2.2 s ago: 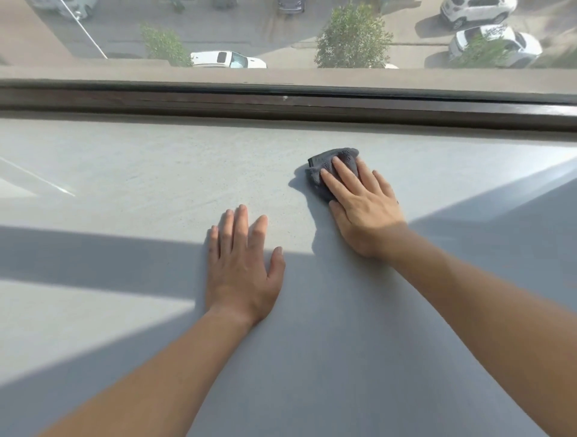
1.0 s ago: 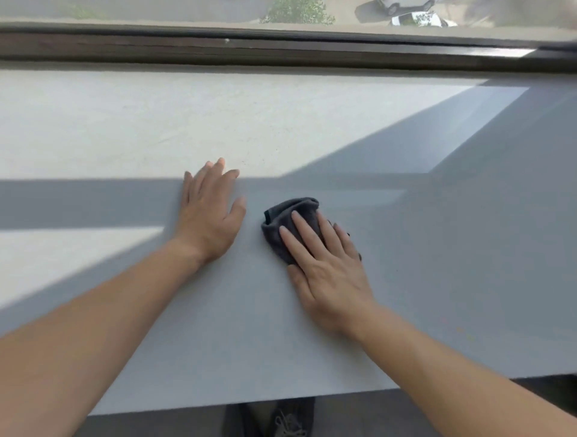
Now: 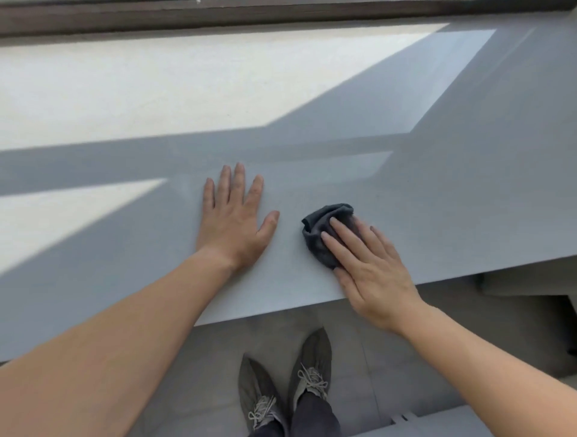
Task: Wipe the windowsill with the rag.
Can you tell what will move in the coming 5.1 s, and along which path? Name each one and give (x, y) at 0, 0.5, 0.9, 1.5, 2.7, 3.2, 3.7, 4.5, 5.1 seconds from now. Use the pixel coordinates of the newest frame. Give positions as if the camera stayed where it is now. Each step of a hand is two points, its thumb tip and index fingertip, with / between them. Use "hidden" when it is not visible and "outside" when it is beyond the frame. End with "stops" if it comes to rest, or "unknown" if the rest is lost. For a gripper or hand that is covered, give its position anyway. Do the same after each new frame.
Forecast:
dark gray rag: (331, 234) (379, 179) (350, 148) (321, 70) (356, 36) (360, 67) (367, 92) (385, 203) (452, 201)
left hand: (273, 211)/(256, 172) (275, 211)/(256, 175) (274, 147)/(260, 118) (280, 142)/(262, 115) (293, 120)/(273, 94) (337, 137)/(317, 117) (330, 146)/(309, 122) (332, 159)/(314, 141) (367, 219)/(344, 184)
right hand: (340, 265)/(328, 231) (372, 208)/(370, 178) (352, 172)/(342, 144) (315, 92)/(309, 67) (347, 59)/(344, 35) (364, 89)/(353, 65) (376, 114)/(359, 93) (402, 237)/(382, 206) (450, 230)/(442, 197)

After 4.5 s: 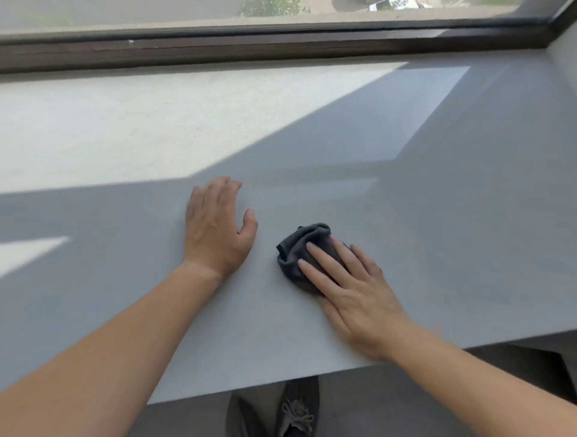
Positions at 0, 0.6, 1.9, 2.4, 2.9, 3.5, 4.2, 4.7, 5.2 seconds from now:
dark gray rag: (307, 258) (378, 259) (362, 128) (349, 78) (335, 76) (360, 86) (374, 163) (390, 254) (426, 282)
left hand: (247, 211)/(235, 188) (273, 282)/(262, 236) (298, 162)/(283, 139) (310, 164)/(287, 137) (310, 165)/(287, 138) (309, 167)/(286, 140) (308, 176)/(289, 144) (352, 248)/(346, 216) (371, 254)/(355, 212)
right hand: (322, 297)/(305, 261) (372, 293)/(369, 253) (358, 149)/(354, 120) (337, 96)/(336, 71) (324, 98)/(321, 73) (363, 107)/(354, 82) (373, 189)/(364, 159) (403, 291)/(383, 257) (445, 316)/(424, 280)

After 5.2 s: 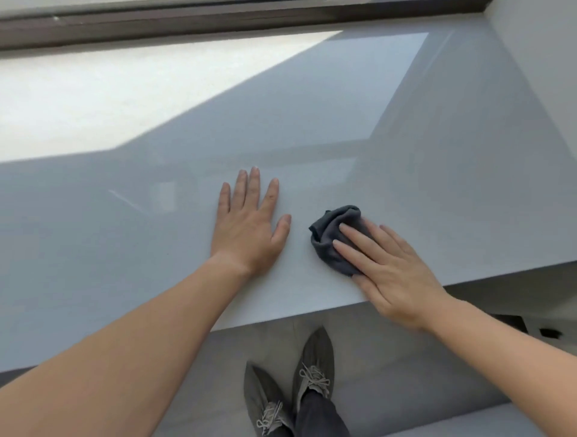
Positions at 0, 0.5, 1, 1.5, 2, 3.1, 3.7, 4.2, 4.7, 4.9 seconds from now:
dark gray rag: (341, 239) (371, 223) (361, 149) (376, 40) (392, 26) (401, 86) (448, 99) (453, 156) (450, 212) (467, 215)
left hand: (284, 213)/(271, 175) (284, 212)/(271, 174) (296, 163)/(287, 150) (322, 100)/(304, 81) (330, 100)/(307, 77) (361, 128)/(340, 107) (366, 137)/(353, 123) (396, 186)/(374, 163) (398, 192)/(373, 163) (398, 191)/(372, 162)
right hand: (357, 270)/(339, 237) (380, 256)/(368, 221) (370, 175)/(356, 148) (368, 59)/(366, 35) (391, 42)/(388, 20) (415, 107)/(397, 88) (439, 123)/(438, 96) (448, 187)/(442, 155) (452, 246)/(446, 209) (479, 249)/(465, 214)

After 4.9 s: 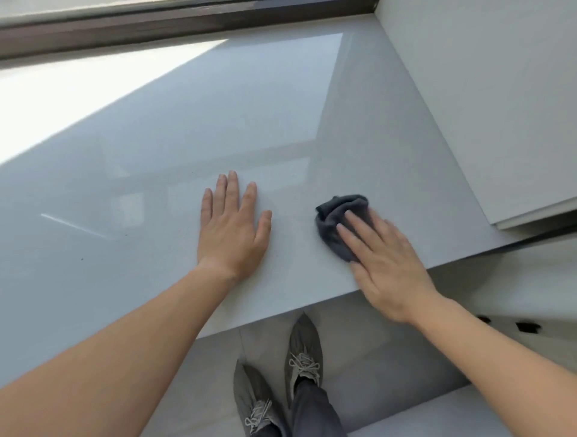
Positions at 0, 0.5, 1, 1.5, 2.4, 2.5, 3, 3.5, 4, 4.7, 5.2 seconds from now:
dark gray rag: (344, 226) (406, 163) (328, 97) (355, 32) (338, 58) (354, 48) (376, 50) (370, 80) (368, 100) (392, 65) (399, 95)
left hand: (264, 210)/(247, 179) (264, 184)/(251, 169) (280, 89)/(267, 76) (289, 88)/(270, 72) (290, 92)/(270, 73) (291, 92)/(270, 74) (291, 95)/(272, 75) (292, 93)/(275, 76) (312, 136)/(296, 119) (316, 134)/(297, 119) (326, 158)/(308, 137)
right hand: (355, 260)/(344, 224) (396, 188)/(401, 156) (322, 108)/(312, 84) (336, 39)/(344, 19) (331, 70)/(330, 44) (348, 58)/(350, 35) (367, 59)/(374, 37) (355, 96)/(360, 70) (364, 116)/(363, 92) (378, 79)/(393, 57) (382, 106)/(392, 82)

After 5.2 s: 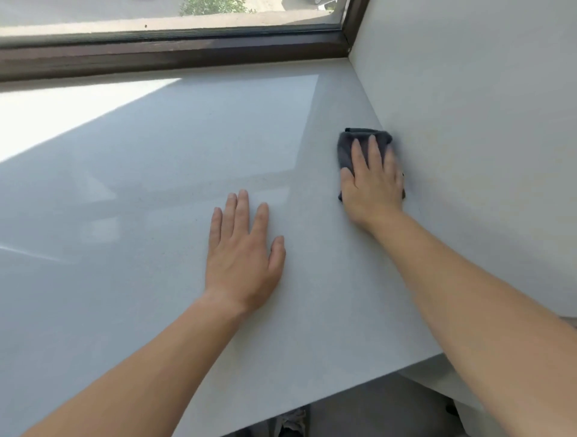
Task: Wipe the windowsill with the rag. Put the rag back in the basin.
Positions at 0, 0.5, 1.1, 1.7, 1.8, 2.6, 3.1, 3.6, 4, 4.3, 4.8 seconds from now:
dark gray rag: (366, 158) (329, 221) (402, 260) (395, 321) (330, 342) (318, 389) outside hidden hidden hidden hidden
left hand: (276, 235)/(260, 202) (277, 240)/(258, 202) (291, 296)/(281, 260) (279, 308)/(277, 269) (253, 320)/(253, 284) (300, 369)/(292, 377) outside unknown
right hand: (346, 169)/(359, 141) (329, 250)/(325, 214) (387, 285)/(397, 247) (382, 354)/(389, 308) (317, 385)/(322, 331) (330, 423)/(327, 373) outside unknown

